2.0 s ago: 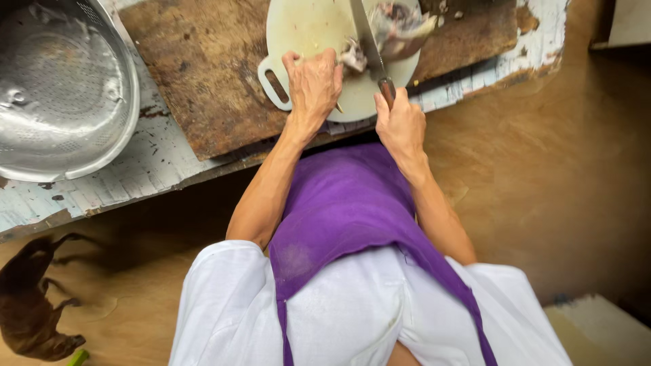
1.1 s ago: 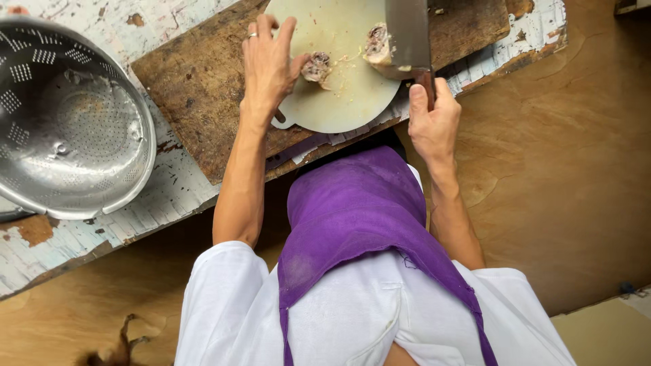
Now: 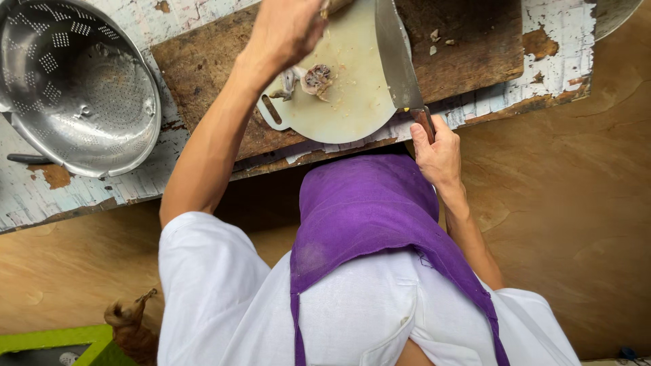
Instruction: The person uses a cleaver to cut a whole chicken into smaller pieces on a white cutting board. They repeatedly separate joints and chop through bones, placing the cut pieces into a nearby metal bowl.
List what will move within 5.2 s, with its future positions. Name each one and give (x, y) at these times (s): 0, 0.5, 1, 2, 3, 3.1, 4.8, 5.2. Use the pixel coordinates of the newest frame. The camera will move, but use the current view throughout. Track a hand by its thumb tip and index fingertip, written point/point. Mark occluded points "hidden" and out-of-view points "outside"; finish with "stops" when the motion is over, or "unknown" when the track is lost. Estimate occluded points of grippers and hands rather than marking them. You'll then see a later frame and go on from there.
cleaver with wooden handle: (399, 56) (389, 72) (393, 61) (399, 86) (344, 67) (393, 72) (442, 66) (409, 66)
chicken wing: (303, 81) (318, 84) (328, 92) (332, 97) (337, 82) (336, 85) (332, 76) (350, 81)
left hand: (312, 29)/(322, 11) (322, 68)/(316, 58) outside (317, 84)/(334, 75) (321, 90)/(317, 86) (319, 91)/(316, 87) unknown
right hand: (413, 122)/(418, 129) (393, 128)/(395, 136) (396, 138)/(400, 138) (404, 149)/(412, 156) (351, 127)/(361, 120) (359, 149)/(370, 133) (416, 143)/(416, 142) (395, 132)/(402, 135)

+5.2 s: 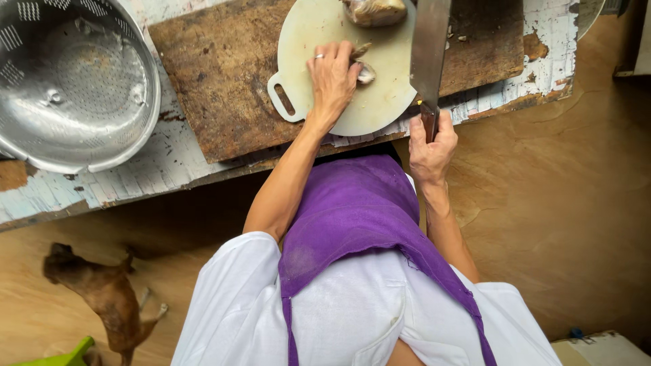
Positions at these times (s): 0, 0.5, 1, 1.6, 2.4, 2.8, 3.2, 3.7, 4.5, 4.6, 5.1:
cleaver with wooden handle: (429, 51) (388, 44) (356, 50) (348, 64) (358, 110) (473, 66) (453, 60) (415, 62) (414, 54) stops
chicken wing: (361, 69) (343, 74) (333, 78) (347, 85) (309, 63) (323, 68) outside outside hidden hidden hidden
left hand: (358, 61)/(349, 54) (334, 72)/(331, 67) (337, 84)/(328, 73) (337, 86)/(338, 85) (310, 63)/(304, 59) (322, 68)/(316, 61) outside outside outside (376, 8)/outside outside
right hand: (413, 117)/(418, 121) (388, 101)/(394, 96) (369, 90)/(382, 92) (361, 96)/(372, 97) (387, 148)/(400, 156) (476, 116)/(483, 126) (455, 120)/(459, 125) (431, 117)/(434, 124) (408, 119)/(417, 121) stops

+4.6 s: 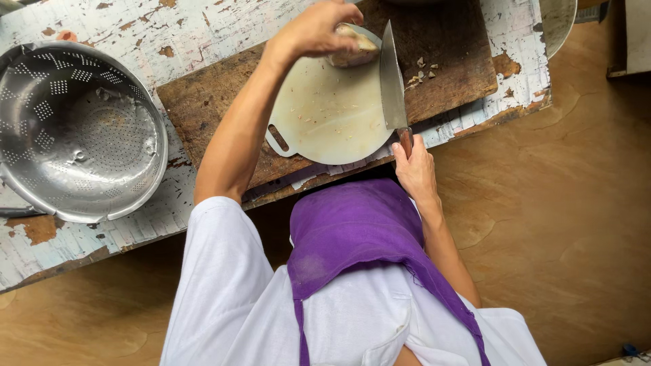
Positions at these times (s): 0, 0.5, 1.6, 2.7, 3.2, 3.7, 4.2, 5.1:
cleaver with wooden handle: (393, 83) (395, 82) (381, 84) (380, 88) (363, 86) (337, 78) (335, 83) (351, 78)
large yellow-skinned chicken breast piece: (355, 47) (345, 49) (317, 69) (322, 77) (336, 83) (335, 83) (344, 84) (339, 84)
left hand: (353, 50)/(359, 19) (338, 36)/(341, 40) (326, 102)/(313, 80) (331, 92)/(328, 76) (337, 89)/(335, 88) (336, 91)/(331, 87) (342, 95)/(335, 90) (330, 68)/(328, 71)
right hand: (395, 144)/(406, 144) (391, 143)/(402, 144) (384, 141)/(397, 133) (384, 134)/(396, 127) (374, 128)/(382, 123) (349, 111)/(361, 100) (351, 124)/(364, 117) (362, 119)/(374, 112)

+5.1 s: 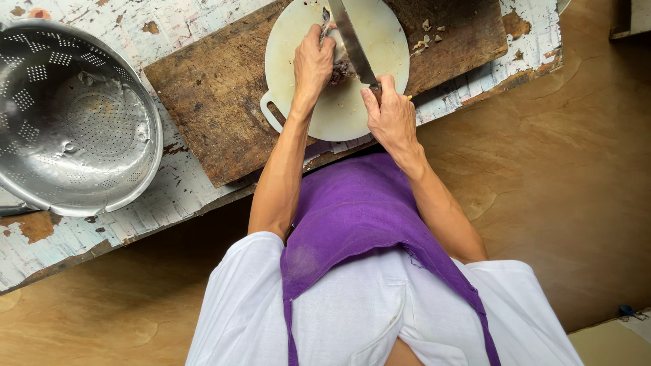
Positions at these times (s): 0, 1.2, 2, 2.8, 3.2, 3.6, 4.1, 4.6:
cleaver with wooden handle: (352, 43) (353, 58) (367, 72) (368, 73) (355, 54) (367, 54) (354, 50) (347, 44)
large yellow-skinned chicken breast piece: (339, 51) (348, 53) (340, 60) (340, 55) (348, 55) (347, 56) (349, 58) (354, 56)
left hand: (328, 35)/(325, 39) (348, 62)/(337, 63) (335, 57)/(345, 60) (341, 54)/(343, 57) (340, 50)/(337, 63) (344, 49)/(348, 55) (342, 60)/(338, 63) (338, 53)/(336, 59)
right hand: (365, 87)/(378, 80) (363, 97)/(376, 90) (382, 123)/(392, 121) (383, 127)/(393, 124) (371, 100)/(384, 94) (378, 103)/(390, 100) (366, 91)/(378, 81) (353, 82)/(372, 81)

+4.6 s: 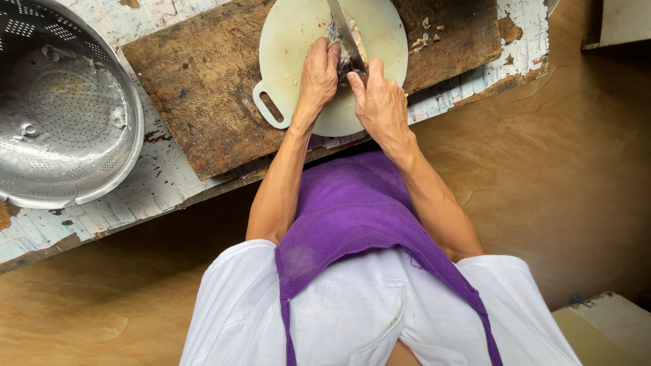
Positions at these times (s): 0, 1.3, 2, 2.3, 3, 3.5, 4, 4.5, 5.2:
cleaver with wooden handle: (346, 36) (352, 45) (366, 54) (350, 72) (397, 75) (413, 64) (375, 46) (375, 51) (312, 41)
large yellow-skinned chicken breast piece: (350, 49) (345, 54) (338, 55) (345, 55) (347, 44) (376, 29) (344, 36) (339, 45) (329, 48)
left hand: (335, 44)/(332, 50) (342, 54)/(339, 59) (328, 75)/(326, 72) (321, 74)/(319, 74) (320, 68)/(334, 55) (355, 20)/(351, 13) (326, 32)/(327, 42) (338, 57)/(332, 34) (319, 67)/(302, 47)
right hand: (350, 77)/(369, 76) (367, 96)/(384, 102) (376, 98)/(387, 106) (370, 130)/(386, 131) (401, 131)/(411, 136) (410, 121)/(413, 126) (385, 100)/(394, 106) (386, 104)/(397, 109) (336, 80)/(349, 70)

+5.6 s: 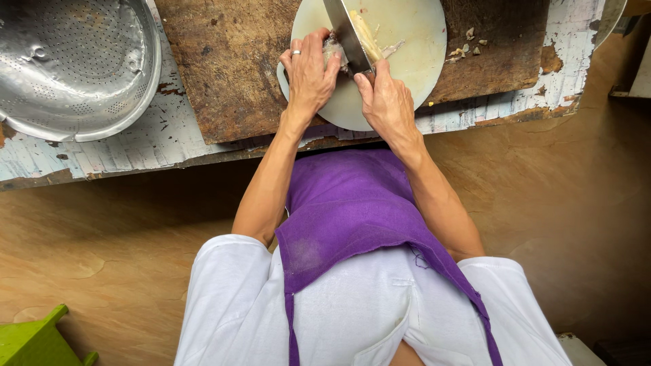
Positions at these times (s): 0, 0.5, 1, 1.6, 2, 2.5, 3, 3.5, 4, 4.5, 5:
cleaver with wooden handle: (348, 36) (350, 49) (394, 46) (433, 41) (361, 36) (333, 33) (365, 30) (364, 62) (372, 64) (376, 69) (379, 68)
large yellow-skinned chicken breast piece: (362, 43) (362, 50) (355, 57) (354, 57) (349, 55) (359, 47) (392, 59) stops
dark bony chicken piece: hidden hidden (331, 60) (330, 66) (331, 66) (328, 72) (320, 74) (312, 76) (310, 79) (318, 59) (343, 31)
left hand: (340, 54)/(328, 33) (344, 62)/(333, 41) (337, 67)/(320, 44) (335, 72)/(320, 53) (336, 73)/(320, 51) (335, 78)/(319, 54) (335, 56)/(322, 44) (324, 39)/(325, 35) (326, 59)/(298, 57) (326, 33)/(323, 43) (326, 34)/(325, 48)
right hand: (358, 76)/(375, 74) (361, 103)/(378, 102) (386, 94)/(395, 94) (383, 87)/(392, 85) (366, 71)/(384, 71) (345, 65)/(363, 65) (373, 70)/(391, 67) (377, 122)/(388, 123) (384, 121)/(395, 122) (387, 126)/(400, 129) (387, 123)/(400, 129)

